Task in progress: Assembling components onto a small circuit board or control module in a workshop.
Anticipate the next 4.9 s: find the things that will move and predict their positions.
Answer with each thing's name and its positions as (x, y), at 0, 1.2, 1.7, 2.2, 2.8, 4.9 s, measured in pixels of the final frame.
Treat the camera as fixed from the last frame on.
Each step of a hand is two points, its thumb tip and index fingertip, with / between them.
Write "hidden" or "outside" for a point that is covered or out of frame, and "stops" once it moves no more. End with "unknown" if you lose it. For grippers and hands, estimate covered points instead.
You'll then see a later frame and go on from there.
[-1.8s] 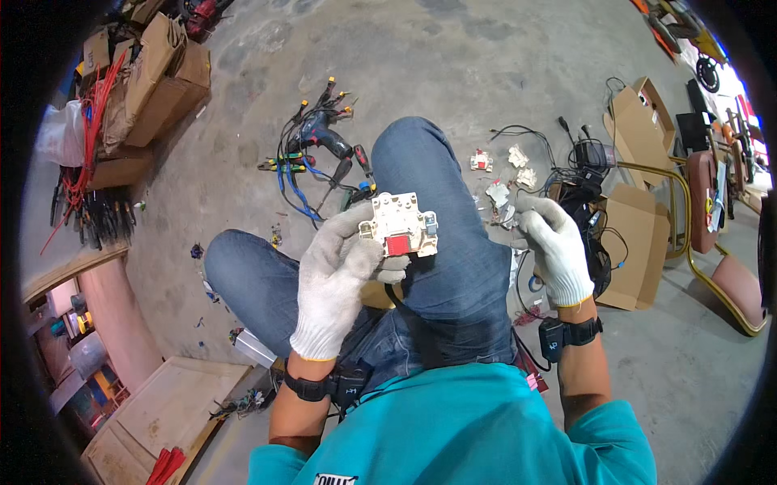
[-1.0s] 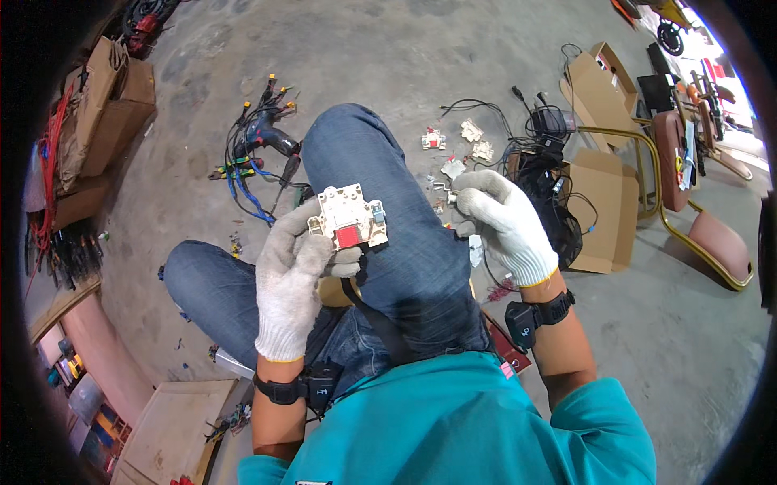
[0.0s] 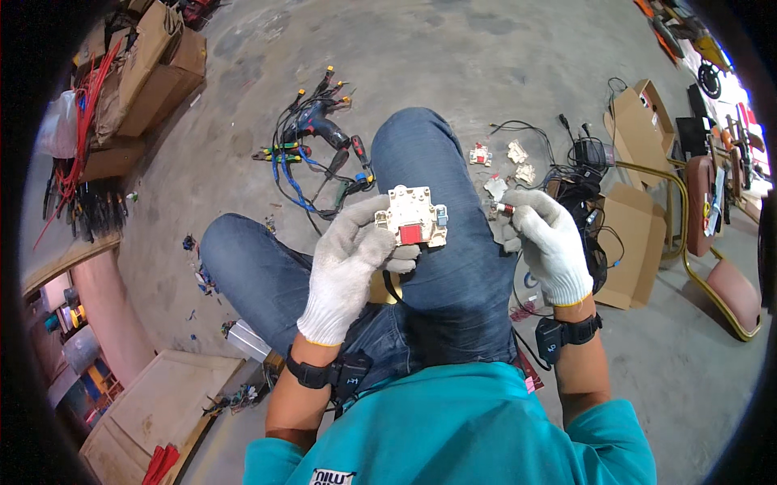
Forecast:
small copper coil with metal bracket: (504, 209) (499, 200) (488, 195) (475, 199) (489, 186) (488, 189)
left hand: (387, 228)/(387, 203) (405, 230)/(401, 201) (392, 233)/(394, 202) (386, 229)/(389, 200) (382, 229)/(384, 200) (402, 230)/(405, 198)
right hand: (518, 210)/(505, 198) (512, 204)/(502, 198) (506, 195)/(495, 182) (494, 206)/(483, 189) (507, 191)/(492, 183) (508, 203)/(493, 189)

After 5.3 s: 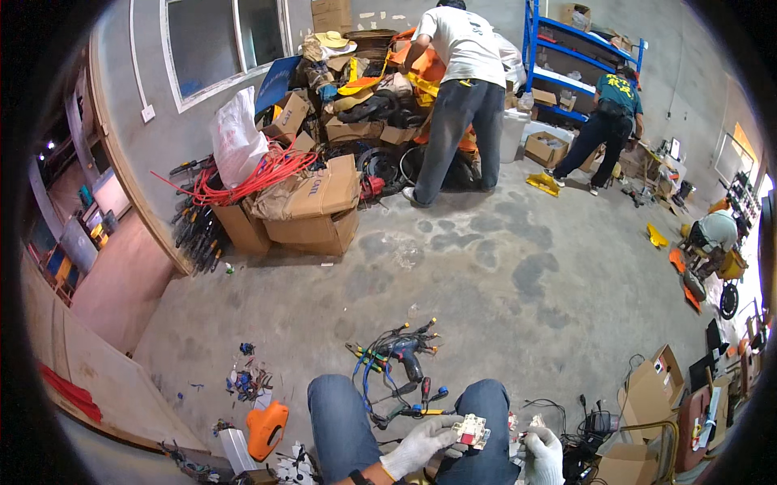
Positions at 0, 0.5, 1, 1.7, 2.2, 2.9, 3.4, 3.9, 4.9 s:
small copper coil with metal bracket: (521, 436) hidden hidden hidden hidden (507, 442) (495, 439) (480, 434) (474, 430)
right hand: (529, 435)/(525, 428) (544, 445)/(539, 439) (524, 476)/(521, 475) outside (535, 481)/(535, 480) (513, 450)/(518, 440) (498, 448)/(504, 442) (485, 443)/(490, 438) (480, 438)/(483, 434)

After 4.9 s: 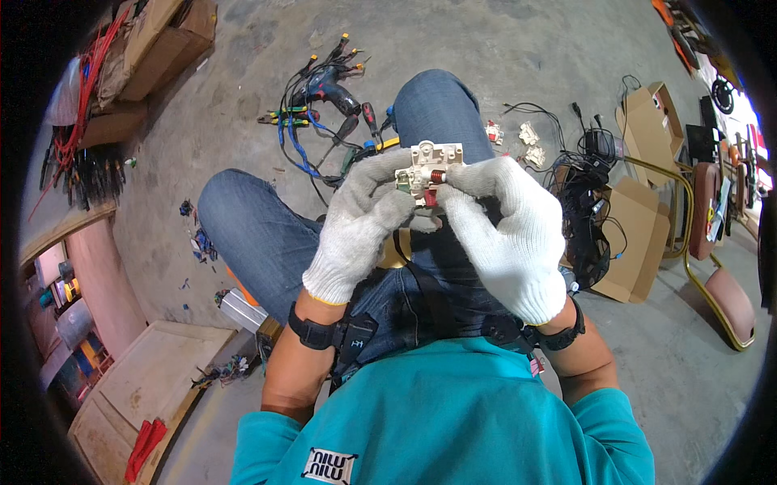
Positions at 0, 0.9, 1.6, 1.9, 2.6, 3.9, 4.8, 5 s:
small copper coil with metal bracket: (437, 177) (447, 170) (458, 173) (452, 173) stops
left hand: (405, 189)/(410, 158) (419, 192)/(423, 159) (429, 199)/(428, 163) (426, 201)/(429, 164) (416, 191)/(420, 163) (410, 191)/(414, 161) stops
right hand: (453, 193)/(457, 182) (467, 185)/(465, 161) (474, 186)/(476, 166) (465, 189)/(467, 169) (477, 196)/(464, 170) (480, 207)/(477, 181) (471, 214)/(468, 189) (475, 216)/(471, 184)

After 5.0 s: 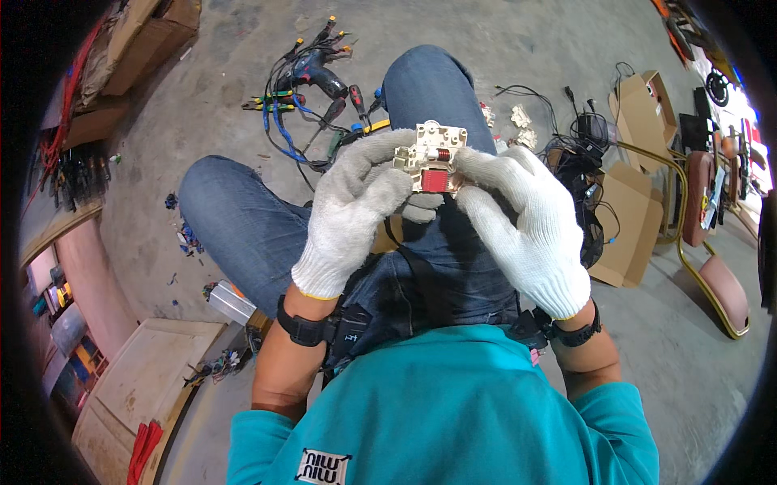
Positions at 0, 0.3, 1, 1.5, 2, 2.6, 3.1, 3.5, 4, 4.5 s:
white circuit breaker housing with red insert: (432, 159) (433, 158) (429, 160) (429, 163) (429, 164) (432, 167) (433, 168) (428, 162) (431, 162) (416, 161)
left hand: (402, 172)/(406, 139) (405, 170)/(409, 139) (404, 166)/(413, 141) (405, 168)/(414, 144) (411, 171)/(417, 145) (418, 176)/(421, 147) (418, 177)/(423, 149) (416, 174)/(419, 145) (410, 174)/(416, 144) (392, 170)/(404, 143)
right hand: (474, 196)/(469, 162) (475, 184)/(470, 149) (460, 174)/(451, 144) (464, 176)/(456, 144) (462, 170)/(457, 148) (464, 170)/(460, 151) (466, 175)/(465, 156) (465, 184)/(461, 148) (466, 183)/(469, 149) (469, 173)/(475, 151)

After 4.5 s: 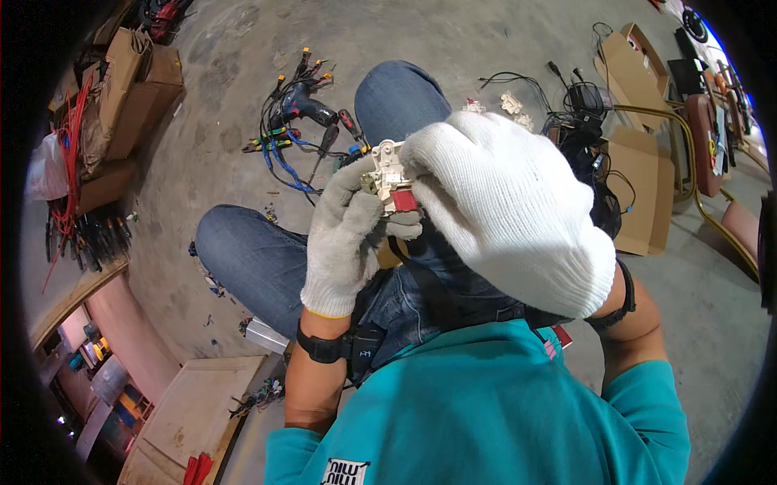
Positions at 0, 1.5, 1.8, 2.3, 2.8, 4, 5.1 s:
white circuit breaker housing with red insert: (392, 179) (408, 170) (411, 169) (415, 169) (413, 168) (424, 182) (417, 189)
left hand: (368, 194)/(380, 164) (392, 192)/(391, 157) (399, 197)/(395, 160) (405, 203)/(400, 158) (406, 200)/(397, 155) (407, 208)/(400, 154) (409, 218)/(403, 163)
right hand: (432, 183)/(432, 162) (432, 188)/(443, 174) (435, 189)/(440, 170) (444, 183)/(448, 163) (442, 181)/(447, 158) (450, 172)/(451, 157) (447, 181)/(445, 161)

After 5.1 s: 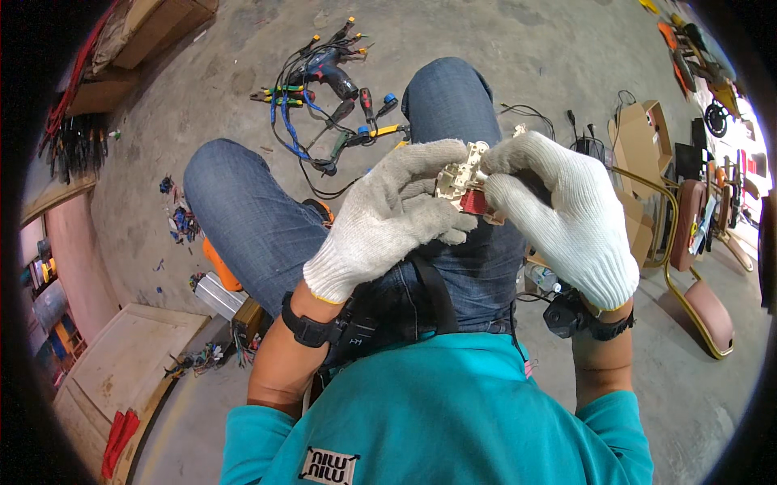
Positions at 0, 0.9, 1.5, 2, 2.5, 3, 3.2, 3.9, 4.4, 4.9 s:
left hand: (458, 206)/(455, 154) (437, 189)/(450, 150) (434, 190)/(446, 153) (436, 192)/(445, 152) (435, 190)/(442, 148) (439, 190)/(446, 146) (441, 194)/(449, 151) (450, 198)/(455, 154) (459, 201)/(461, 157) (460, 207)/(465, 163)
right hand: (503, 184)/(503, 166) (490, 190)/(499, 172) (493, 199)/(499, 174) (480, 212)/(487, 188) (473, 218)/(483, 191) (475, 217)/(484, 189) (477, 213)/(484, 185) (496, 199)/(498, 173) (503, 200)/(499, 177) (504, 203)/(503, 181)

